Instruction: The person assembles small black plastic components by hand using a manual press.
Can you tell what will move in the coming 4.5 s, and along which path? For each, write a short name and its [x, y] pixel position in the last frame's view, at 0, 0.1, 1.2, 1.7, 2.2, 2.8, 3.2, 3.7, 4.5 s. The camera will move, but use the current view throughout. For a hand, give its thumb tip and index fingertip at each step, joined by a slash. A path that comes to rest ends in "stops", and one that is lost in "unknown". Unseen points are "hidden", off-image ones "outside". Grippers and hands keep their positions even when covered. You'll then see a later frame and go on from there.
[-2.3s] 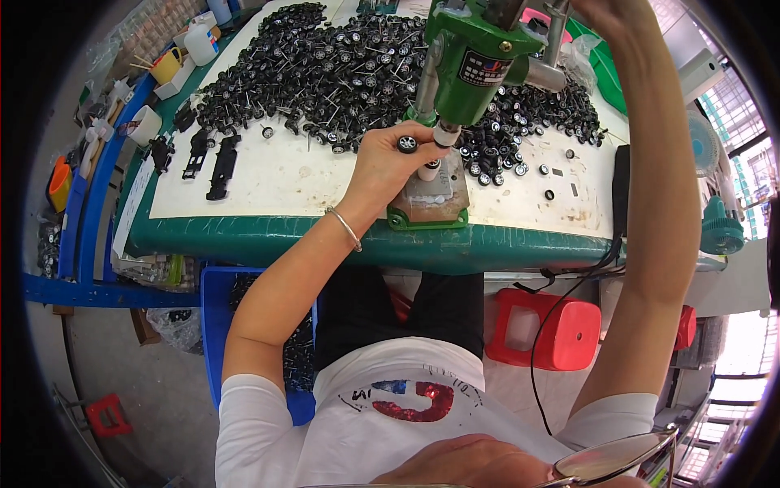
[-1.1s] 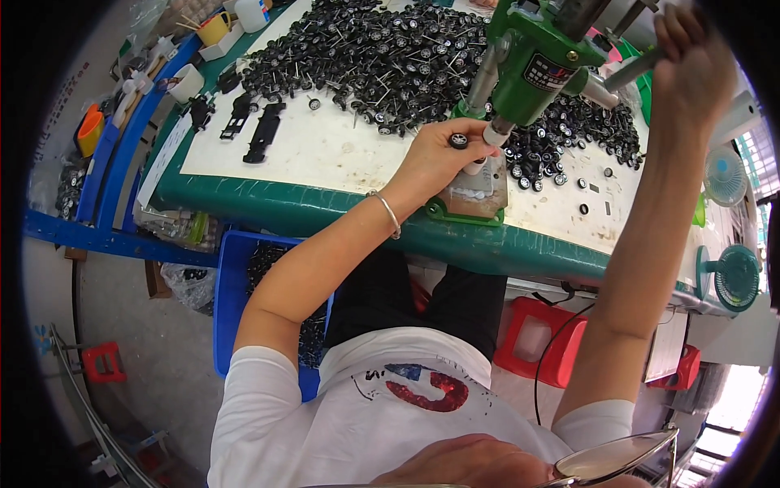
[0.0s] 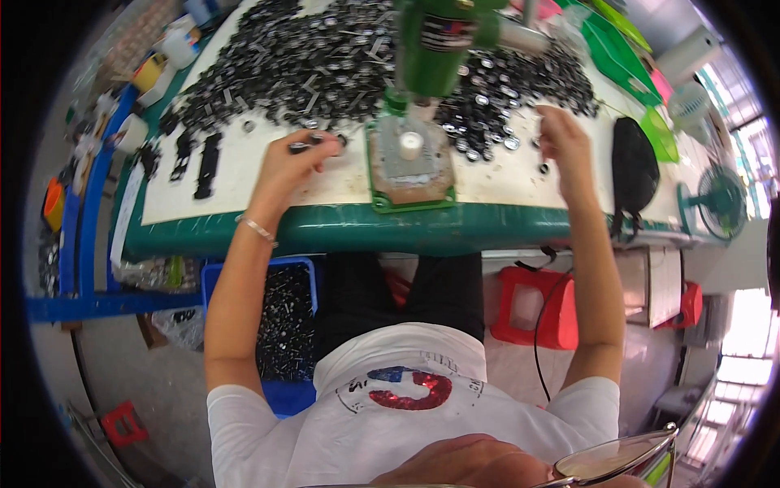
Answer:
metal press lever: [531, 10] [531, 10] [531, 10] [531, 10] outside outside outside [523, 2] [530, 6]
bunch of black wheel axles: [305, 144] [300, 144] [363, 124] [389, 123] [391, 119] [388, 124] [390, 124] [317, 127] [310, 138]
small black wheel: hidden [506, 143] [411, 140] [413, 143] [413, 143] [413, 143] [413, 143] hidden hidden
left hand: [333, 145]/[331, 148] [314, 135]/[320, 135] [382, 133]/[384, 124] [421, 132]/[419, 122] [421, 129]/[418, 115] [419, 133]/[418, 118] [418, 133]/[417, 119] [346, 130]/[346, 123] [322, 132]/[332, 125]
right hand: [548, 114]/[536, 112] [515, 136]/[512, 130] [415, 127]/[407, 124] [533, 26]/[516, 19] unknown

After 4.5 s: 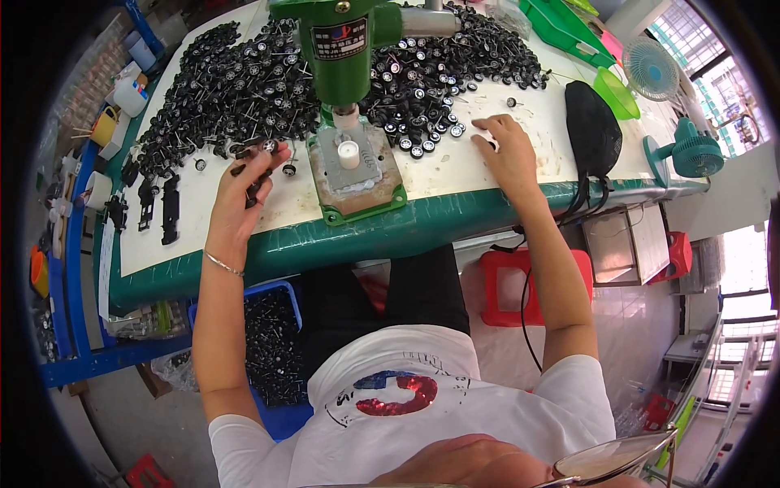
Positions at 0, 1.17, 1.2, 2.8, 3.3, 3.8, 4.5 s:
metal press lever: [434, 4] [434, 4] [434, 4] outside outside outside outside
bunch of black wheel axles: [255, 165] [300, 138] [302, 138] [324, 136] [286, 137] [270, 169] [266, 161]
left hand: [265, 157]/[274, 147] [325, 144]/[324, 134] [328, 143]/[326, 133] [354, 139]/[349, 126] [315, 131]/[309, 135] [281, 173]/[277, 162] [290, 159]/[295, 148]
right hand: [479, 140]/[478, 126] [359, 151]/[352, 138] [359, 151]/[352, 137] unknown

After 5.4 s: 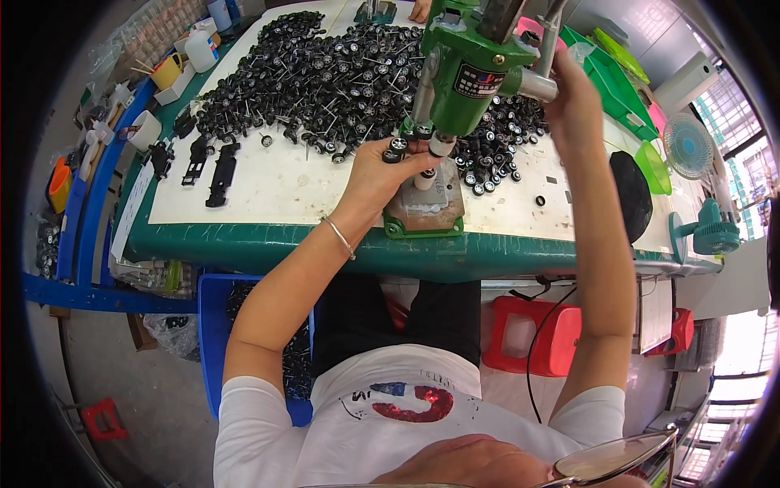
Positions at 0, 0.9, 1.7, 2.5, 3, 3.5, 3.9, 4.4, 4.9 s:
metal press lever: [550, 37] [558, 61] [556, 46] [544, 55] stops
bunch of black wheel axles: [397, 149] [398, 150] [398, 145] [315, 151] hidden hidden hidden hidden hidden
second bunch of black wheel axles: hidden hidden hidden hidden hidden hidden hidden [337, 163] [393, 152]
small black wheel: hidden hidden hidden hidden hidden hidden [500, 179] [460, 164] [423, 168]
left hand: [437, 160]/[433, 153] [436, 160]/[431, 152] [428, 158]/[424, 150] [336, 159]/[328, 156] [218, 306]/[211, 278] [324, 163]/[323, 149] [302, 148]/[299, 149] [329, 163]/[334, 163] [388, 160]/[389, 153]
right hand: [566, 47]/[540, 42] outside outside [517, 147]/[510, 148] [487, 179]/[491, 168] [490, 197]/[492, 186] [499, 185]/[503, 181] [471, 159]/[463, 155] [433, 160]/[425, 158]

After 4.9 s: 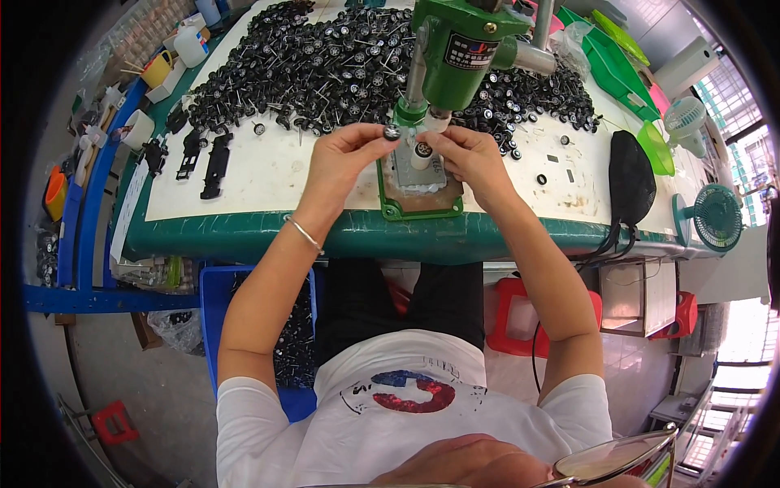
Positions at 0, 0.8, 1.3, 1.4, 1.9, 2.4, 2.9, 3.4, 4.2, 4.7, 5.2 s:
metal press lever: [542, 22] [549, 24] [565, 38] [574, 41] [571, 46] [550, 15] [547, 32] [547, 32] [547, 32] [547, 32] [546, 14]
second bunch of black wheel axles: [391, 133] [430, 132] [426, 138] [426, 140] [428, 137] [357, 131] [326, 130] [329, 136] [371, 137] [383, 133] [399, 133]
small black wheel: hidden hidden hidden hidden hidden hidden hidden [483, 160] [425, 150] stops
left hand: [387, 142]/[387, 135] [436, 135]/[435, 129] [433, 139]/[432, 133] [431, 140]/[431, 134] [434, 145]/[435, 123] [372, 122]/[366, 114] [339, 136]/[328, 138] [357, 137]/[353, 132] [403, 140]/[401, 132] [418, 138]/[417, 130] [435, 138]/[435, 130]

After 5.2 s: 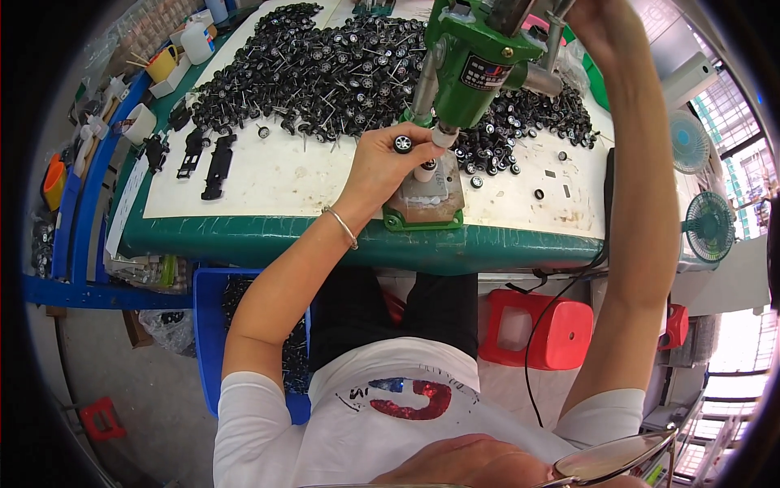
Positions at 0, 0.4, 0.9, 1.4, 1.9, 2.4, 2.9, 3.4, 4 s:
metal press lever: [555, 37] [557, 48] [582, 76] [556, 38] [556, 44] stops
second bunch of black wheel axles: [403, 144] [402, 146] [403, 150] [394, 134] [348, 129] [323, 129] [371, 140] [409, 144] [409, 144]
small black wheel: hidden hidden hidden hidden hidden [469, 170] [426, 163] stops
left hand: [438, 151]/[438, 143] [436, 153]/[437, 145] [436, 156]/[437, 143] [417, 136]/[416, 123] [358, 141]/[350, 139] [341, 135]/[339, 131] [398, 146]/[396, 141] [439, 155]/[437, 146] [438, 155]/[437, 144]
right hand: outside outside [695, 48]/[672, 68] outside [537, 105]/[528, 101] [472, 173]/[469, 165] [429, 152]/[423, 149] [564, 58]/[544, 53] outside

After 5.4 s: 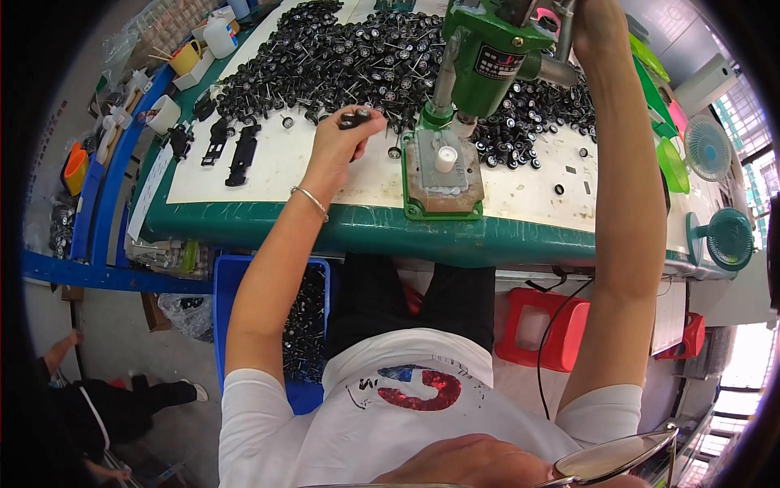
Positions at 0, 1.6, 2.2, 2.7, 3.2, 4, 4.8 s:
metal press lever: [565, 30] [561, 30] [554, 29] [566, 44] [583, 62] [566, 37] [570, 20]
second bunch of black wheel axles: [355, 118] [411, 139] [422, 137] [427, 132] [425, 133] [309, 171] hidden
left hand: [378, 119]/[375, 114] [431, 139]/[425, 138] [457, 144]/[448, 140] [456, 146]/[453, 135] [454, 147]/[448, 138] [337, 165]/[339, 160] [352, 119]/[350, 104]
right hand: outside [464, 144]/[458, 130] outside unknown

